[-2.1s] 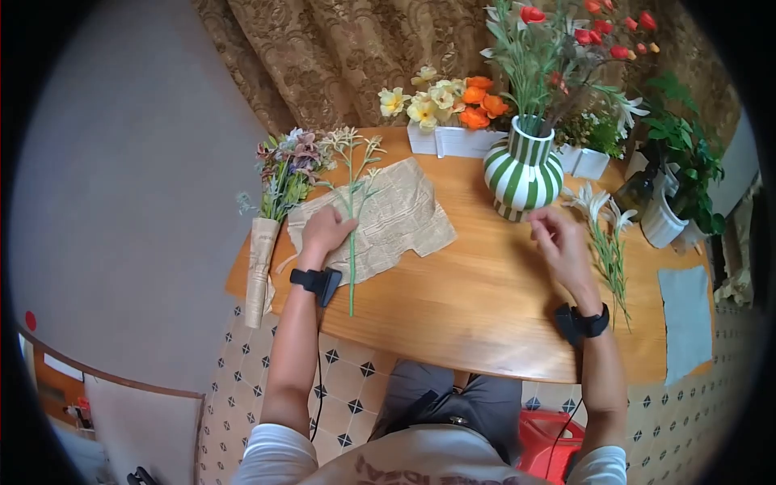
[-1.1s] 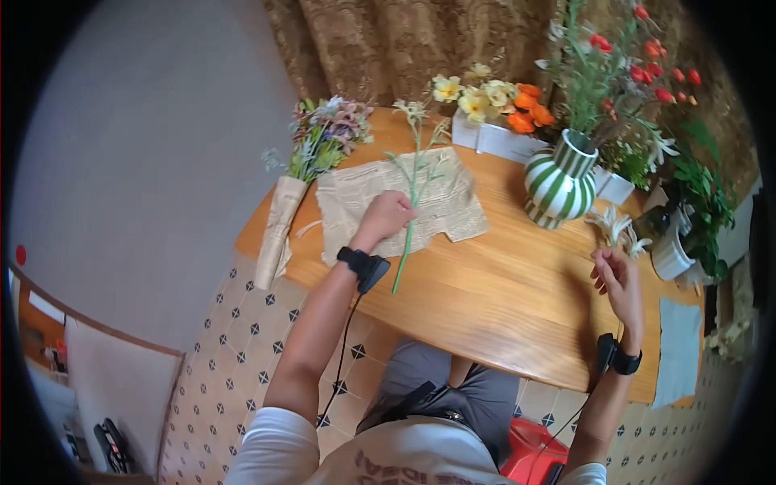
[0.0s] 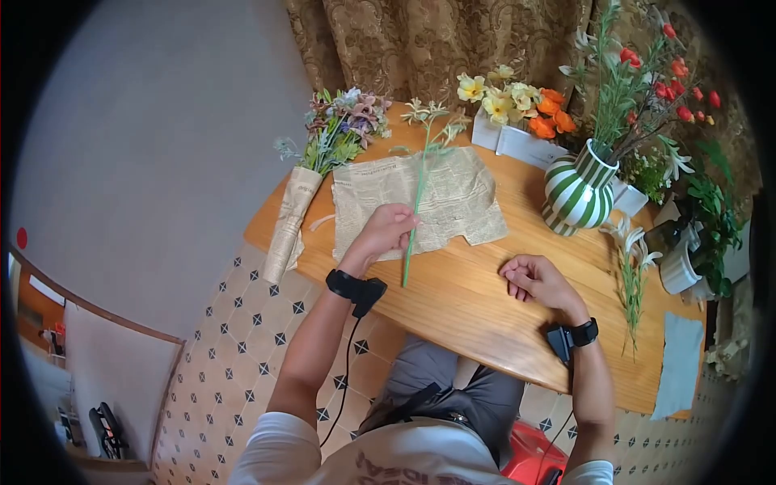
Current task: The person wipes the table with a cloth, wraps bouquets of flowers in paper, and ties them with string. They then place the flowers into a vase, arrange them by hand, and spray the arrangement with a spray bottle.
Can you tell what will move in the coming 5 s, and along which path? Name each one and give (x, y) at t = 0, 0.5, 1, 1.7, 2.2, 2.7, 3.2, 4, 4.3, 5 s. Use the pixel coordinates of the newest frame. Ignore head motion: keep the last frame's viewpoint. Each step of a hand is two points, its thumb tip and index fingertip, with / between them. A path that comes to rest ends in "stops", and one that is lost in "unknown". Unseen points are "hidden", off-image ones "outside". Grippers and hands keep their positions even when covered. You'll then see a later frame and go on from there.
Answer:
cream flower stem: (422, 176) (431, 135) (648, 132) outside (564, 21) (578, 20) (566, 47) (568, 60) (562, 70) (562, 70)
newsprint paper sheet: (291, 221) (291, 221) (291, 221) (291, 221) (291, 221) (291, 221) (291, 221) (291, 221) (291, 221) (296, 200)
left hand: (420, 220)/(417, 225) (444, 236)/(438, 234) (573, 259)/(573, 243) (582, 57)/(576, 59) (609, 107)/(602, 109) (609, 113)/(599, 113) (595, 122)/(587, 126) (587, 134)/(578, 132) (538, 198)/(533, 188) (308, 213)/(290, 198)
right hand: (508, 274)/(503, 279) (518, 247)/(507, 244) (635, 181)/(620, 190) (597, 127)/(627, 123) (601, 123)/(596, 124) (611, 115)/(608, 110) (614, 117)/(603, 123) (617, 134)/(595, 147) (628, 202)/(624, 187) (428, 265)/(431, 233)

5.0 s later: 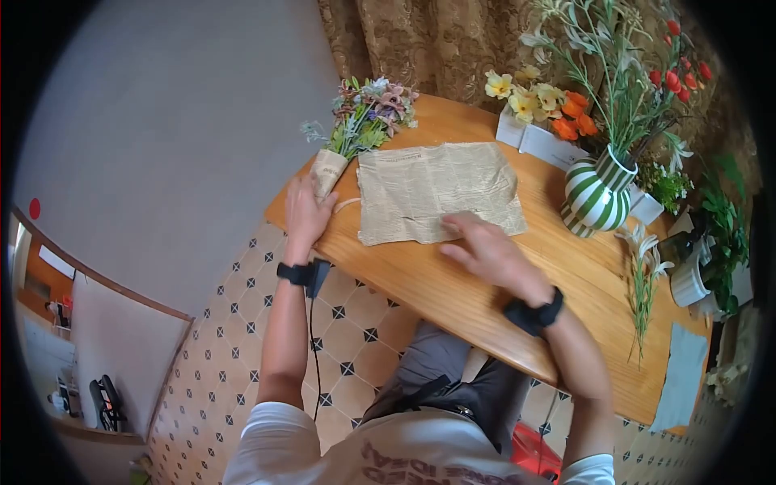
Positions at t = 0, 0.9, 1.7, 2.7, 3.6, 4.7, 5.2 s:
newsprint paper sheet: (436, 192) (353, 156) (345, 157) (343, 168) stops
newsprint paper sheet: (321, 182) (234, 199) (426, 196) (423, 212) stops
bunch of mauve and blue flowers: (353, 131) (260, 107) (434, 123) (428, 139) (434, 139) stops
beige raffia string: hidden hidden hidden (416, 194) (439, 205) (440, 205) (440, 198)
beige raffia string: (347, 202) (296, 218) stops
left hand: (333, 194)/(316, 178) (239, 190)/(235, 176) (357, 191)/(354, 171) (407, 210)/(405, 200) (426, 214)/(427, 211) (428, 212)/(428, 211) (416, 198)/(416, 197)
right hand: (449, 252)/(454, 221) (348, 197)/(330, 199) (422, 162)/(417, 168) (448, 200)/(450, 199) (436, 207)/(433, 215) (434, 206)/(438, 206) (442, 205)/(441, 205)

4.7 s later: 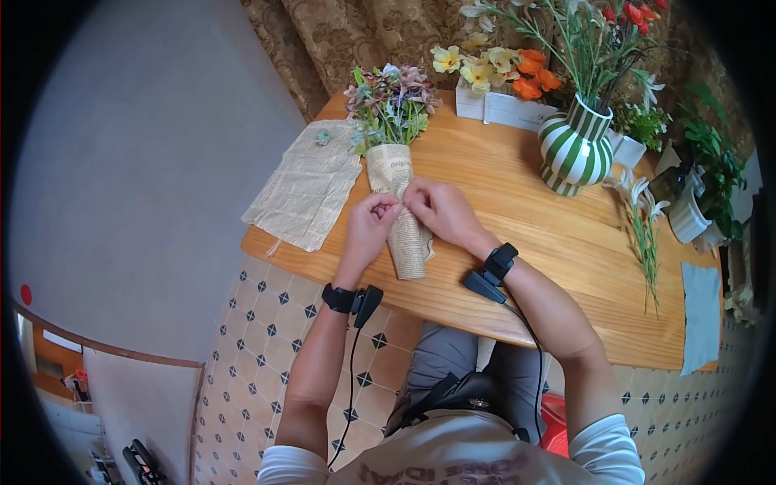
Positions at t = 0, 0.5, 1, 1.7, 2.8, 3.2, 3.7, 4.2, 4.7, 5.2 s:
newsprint paper sheet: (399, 209) (400, 210) (397, 209) (398, 207) (442, 177) (442, 185) (433, 194) (437, 211) stops
bunch of mauve and blue flowers: (389, 131) (391, 129) (387, 127) (385, 129) (395, 111) (399, 115) (400, 120) (403, 135) stops
beige raffia string: (401, 202) (398, 195) (348, 207) (267, 156) (290, 178) (308, 161) stops
left hand: (400, 208)/(400, 207) (384, 197)/(384, 195) (307, 192)/(311, 193) (238, 135)/(241, 137) (279, 199)/(279, 189) (306, 171)/(309, 169) (317, 174)/(307, 167) (408, 181)/(416, 175) (419, 207)/(403, 192) (377, 211)/(375, 213)
right hand: (405, 201)/(410, 200) (413, 197)/(413, 197) (434, 176)/(438, 168) (390, 199)/(417, 190) (428, 157)/(427, 164) (430, 167)/(427, 172) (420, 176)/(421, 178) (436, 157)/(443, 161) (450, 204)/(455, 199) (485, 193)/(487, 193)

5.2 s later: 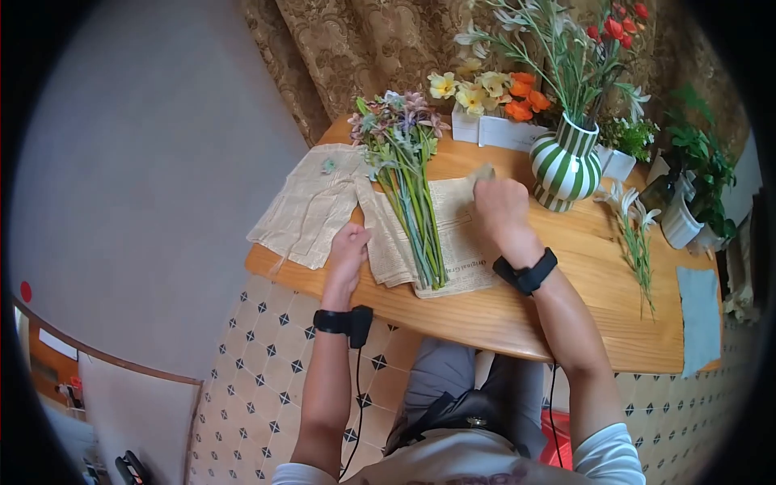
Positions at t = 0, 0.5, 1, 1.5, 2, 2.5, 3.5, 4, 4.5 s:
newsprint paper sheet: (436, 236) (427, 225) (419, 209) (338, 175) (327, 174) stops
bunch of mauve and blue flowers: (406, 182) (403, 166) (394, 130) (393, 81) (397, 168) (411, 171) stops
left hand: (377, 231)/(375, 232) (362, 233)/(360, 222) (350, 202)/(352, 191) (298, 211)/(281, 209) (349, 219)/(336, 211) (413, 211)/(413, 206) (537, 236)/(540, 242) (359, 242)/(360, 229) (358, 251)/(363, 244)
right hand: (479, 211)/(482, 211) (420, 231)/(444, 189) (435, 151)/(450, 159) (425, 121)/(439, 130) (410, 203)/(418, 211) (534, 31)/(461, 29) (479, 95)/(474, 89) (494, 158)/(505, 130) (492, 137)/(488, 148)

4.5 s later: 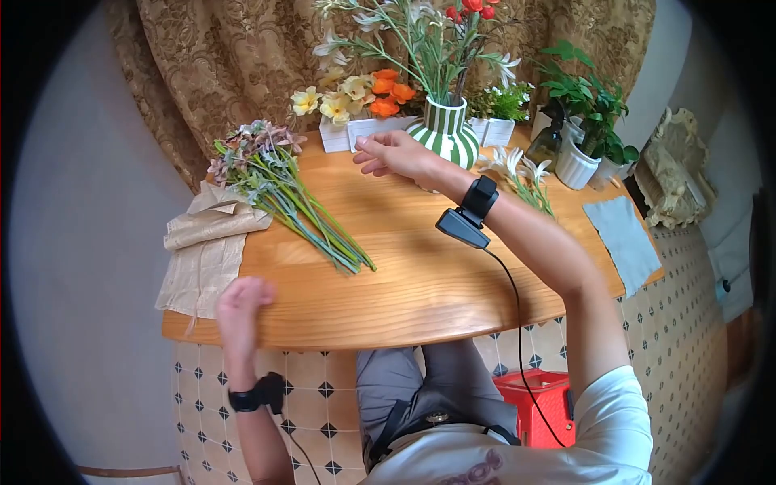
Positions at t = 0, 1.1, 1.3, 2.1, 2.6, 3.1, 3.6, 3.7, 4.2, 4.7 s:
newsprint paper sheet: (216, 219) (227, 219) (235, 227) (229, 233) (225, 232) (213, 231) stops
bunch of mauve and blue flowers: (289, 196) (279, 183) (273, 164) (270, 208) (284, 201) (289, 200) (291, 207) (291, 204) (285, 188) (285, 188)
grey-green thistle stem: hidden hidden hidden hidden hidden (276, 174) (271, 146) (264, 120) (470, 95) (642, 118)
left hand: (257, 289)/(260, 281) (222, 241)/(213, 205) (222, 245)/(222, 225) (213, 249)/(218, 235) (213, 251)/(212, 233) (285, 236)/(277, 210) (311, 243)/(304, 229) (306, 236)/(303, 222) (406, 219)/(417, 230) (442, 80)/(432, 85)
right hand: (356, 139)/(356, 152) (309, 212)/(320, 216) (308, 193)/(319, 199) (288, 240)/(293, 240) (299, 227)/(313, 221) (316, 196)/(321, 199) (281, 163)/(287, 163) (271, 142)/(279, 144) (456, 130)/(456, 126) (635, 117)/(632, 110)

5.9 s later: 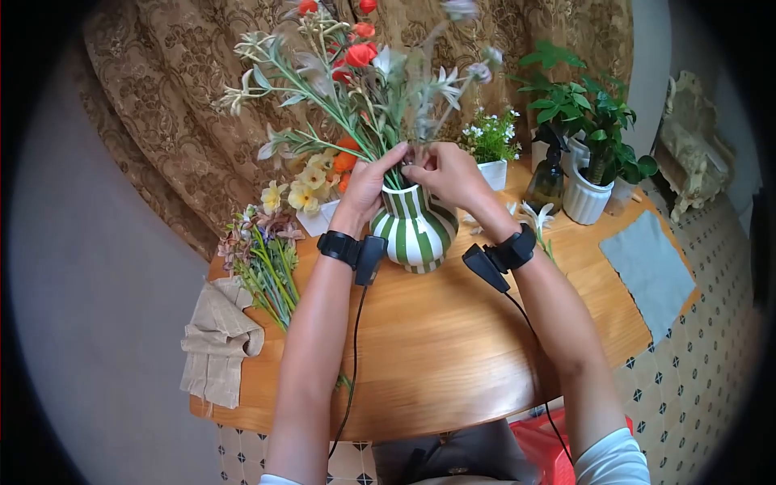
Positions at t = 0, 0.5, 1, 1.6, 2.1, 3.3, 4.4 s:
bunch of mauve and blue flowers: (273, 281) (273, 281) (273, 281) (272, 295) (271, 297) (250, 288) (250, 288)
grey-green thistle stem: (422, 127) (430, 119) (428, 107) (428, 107) (428, 107) (428, 107) hidden
mauve flower with thick green stem: hidden hidden hidden hidden (278, 296) (231, 245) (380, 137)
left hand: (398, 144)/(409, 148) (381, 136)/(395, 134) (320, 260)/(311, 247) (228, 347)/(189, 332) (236, 358)/(208, 340) (293, 336)/(300, 335) (392, 150)/(389, 156)
right hand: (408, 165)/(430, 169) (412, 150)/(424, 154) (429, 268)/(432, 258) (303, 350)/(296, 304) (293, 319)/(303, 301) (249, 302)/(261, 291) (365, 47)/(376, 61)

